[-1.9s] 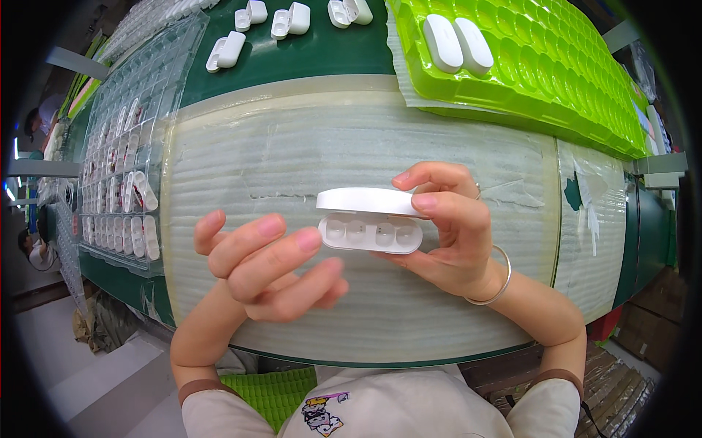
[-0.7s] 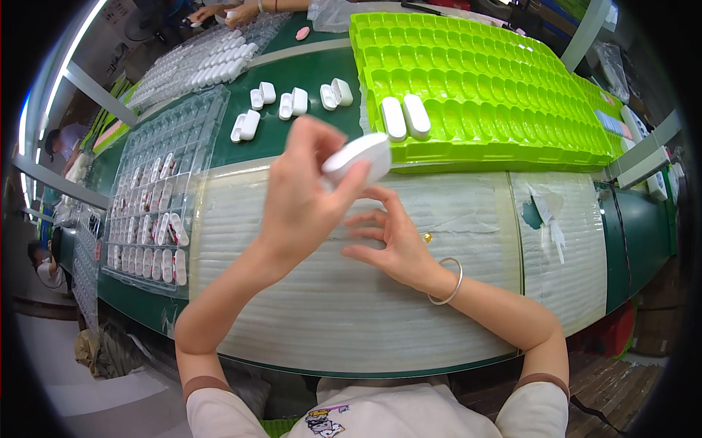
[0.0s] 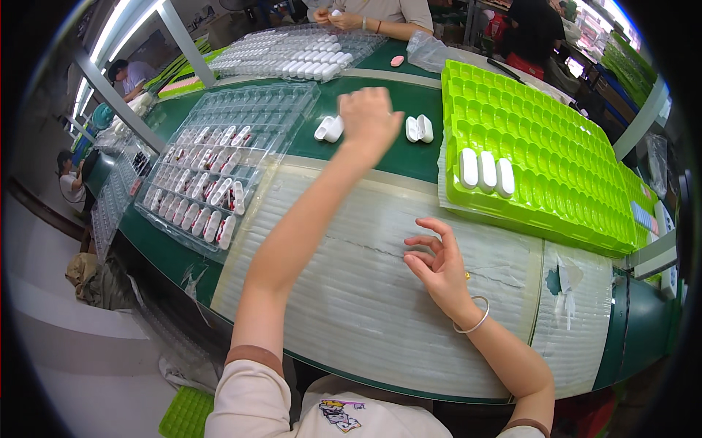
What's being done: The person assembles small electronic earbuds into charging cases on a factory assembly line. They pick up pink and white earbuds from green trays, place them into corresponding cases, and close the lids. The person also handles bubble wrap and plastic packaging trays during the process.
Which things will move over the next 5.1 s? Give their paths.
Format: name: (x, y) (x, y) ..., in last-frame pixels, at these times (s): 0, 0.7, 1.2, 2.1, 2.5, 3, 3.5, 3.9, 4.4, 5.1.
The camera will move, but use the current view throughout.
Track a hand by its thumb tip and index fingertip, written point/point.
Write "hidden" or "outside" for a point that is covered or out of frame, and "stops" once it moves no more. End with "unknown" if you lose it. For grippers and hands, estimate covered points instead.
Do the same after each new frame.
white earbud charging case: (328, 129) (407, 246) (405, 245) (400, 256) (400, 252) (405, 286) (395, 298) (402, 296) (423, 286) (416, 289)
white case insert with circuit board: hidden hidden hidden (390, 238) (399, 260) (396, 299) (394, 306) (403, 303) (420, 294) (415, 301)
left hand: (400, 114)/(382, 103) (385, 248)/(385, 224) (227, 159)/(222, 158) (388, 248)/(391, 221) (387, 265)/(404, 251) (382, 300)/(390, 291) (375, 298)/(393, 296) (382, 298)/(398, 292) (395, 288)/(405, 281) (394, 303)/(410, 289)
right hand: (407, 259)/(419, 222) (406, 261)/(405, 240) (403, 262)/(401, 243) (393, 267)/(401, 234) (397, 275)/(402, 235) (388, 331)/(397, 230) (384, 338)/(389, 237) (387, 337)/(394, 235) (407, 346)/(396, 235) (400, 349)/(396, 234)

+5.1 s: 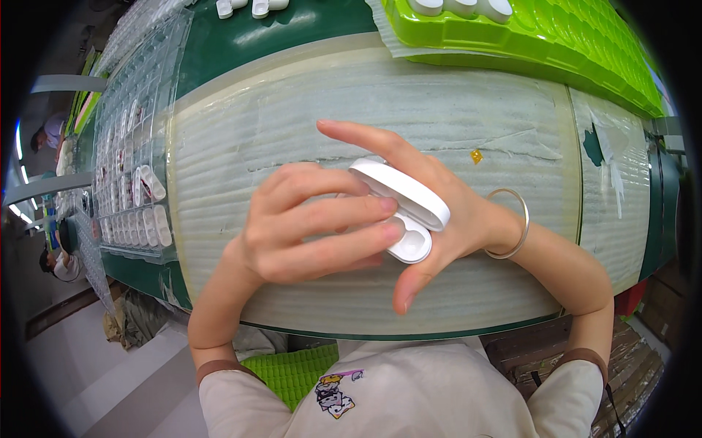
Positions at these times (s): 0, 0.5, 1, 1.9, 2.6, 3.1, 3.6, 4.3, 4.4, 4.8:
white earbud charging case: (400, 210) (340, 153) (397, 186) (405, 202) (403, 206) (393, 182) (380, 151) (376, 198) (374, 193) (369, 207)
white case insert with circuit board: (404, 237) hidden hidden hidden hidden (380, 184) (380, 163) (377, 215) (374, 210) (382, 229)
left hand: (373, 242)/(387, 222) (348, 176)/(305, 119) (402, 209)/(359, 190) (415, 231)/(380, 222) (419, 230)/(388, 214) (401, 209)/(363, 197) (367, 177)/(328, 162) (361, 188)/(330, 161) (363, 185)/(318, 154) (347, 200)/(359, 212)
right hand: (401, 321)/(331, 132) (362, 217)/(373, 84) (416, 122)/(406, 157) (405, 130)/(403, 186) (395, 161)/(402, 196) (398, 161)/(411, 185) (371, 187)/(370, 120) (367, 211)/(361, 172) (365, 209)/(365, 164) (371, 222)/(361, 163)

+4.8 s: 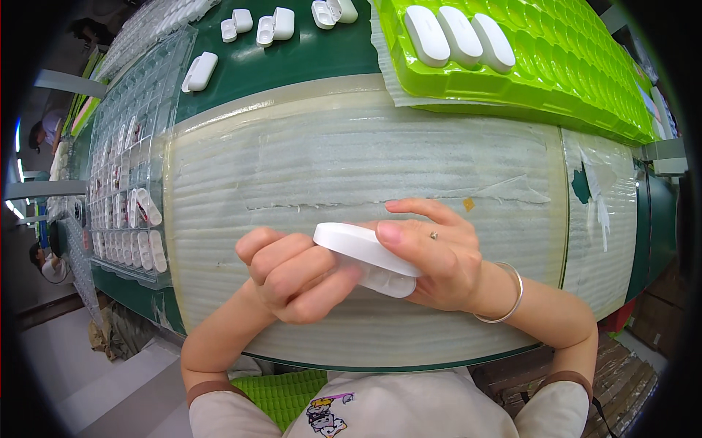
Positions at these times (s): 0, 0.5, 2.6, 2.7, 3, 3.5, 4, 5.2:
white earbud charging case: (367, 258) (330, 213) (376, 193) (374, 192) (370, 218) (378, 215) (361, 193) (521, 50)
white case insert with circuit board: (378, 279) hidden (363, 225) (362, 223) (356, 245) (364, 242) (355, 210) hidden
left hand: (346, 248)/(359, 264) (361, 247)/(303, 213) (383, 251)/(343, 232) (379, 253)/(340, 234) (366, 261)/(314, 254) (362, 268)/(286, 221) (319, 217)/(321, 152) (302, 14)/(279, 8)
right hand: (367, 269)/(364, 225) (367, 277)/(367, 150) (362, 237)/(368, 199) (363, 240)/(370, 202) (368, 255)/(383, 222) (374, 264)/(390, 210) (370, 234)/(378, 192) (355, 207)/(349, 176)

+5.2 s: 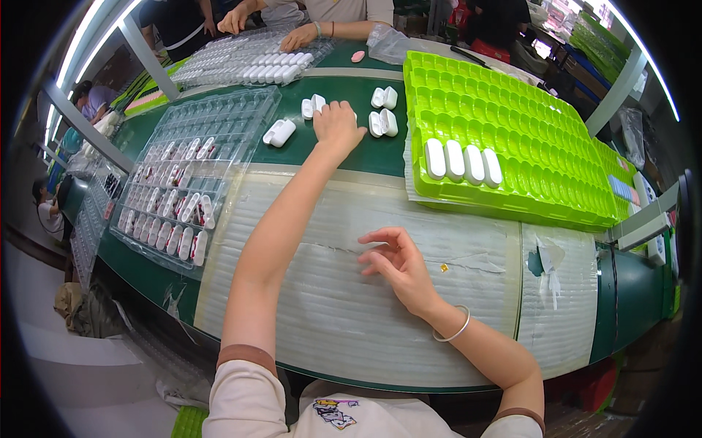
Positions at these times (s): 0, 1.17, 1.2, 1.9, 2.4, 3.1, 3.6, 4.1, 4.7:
white earbud charging case: (348, 116) (356, 266) (355, 269) (352, 267) (358, 257) (356, 266) (364, 297) (364, 298) (376, 286)
white case insert with circuit board: hidden (208, 143) (207, 144) (350, 246) (354, 256) (351, 270) (354, 306) (361, 311) (371, 296)
left hand: (360, 118)/(347, 108) (212, 143)/(205, 142) (210, 143)/(204, 142) (340, 246)/(349, 228) (339, 267)/(356, 255) (337, 279)/(351, 272) (340, 310)/(353, 304) (344, 312)/(359, 307) (355, 300)/(365, 276)
right hand: (372, 255)/(371, 236) (363, 291)/(354, 263) (363, 293)/(354, 266) (355, 285)/(358, 247) (360, 284)/(363, 249) (354, 295)/(360, 241) (347, 346)/(343, 244) (347, 353)/(345, 244) (367, 345)/(353, 241)

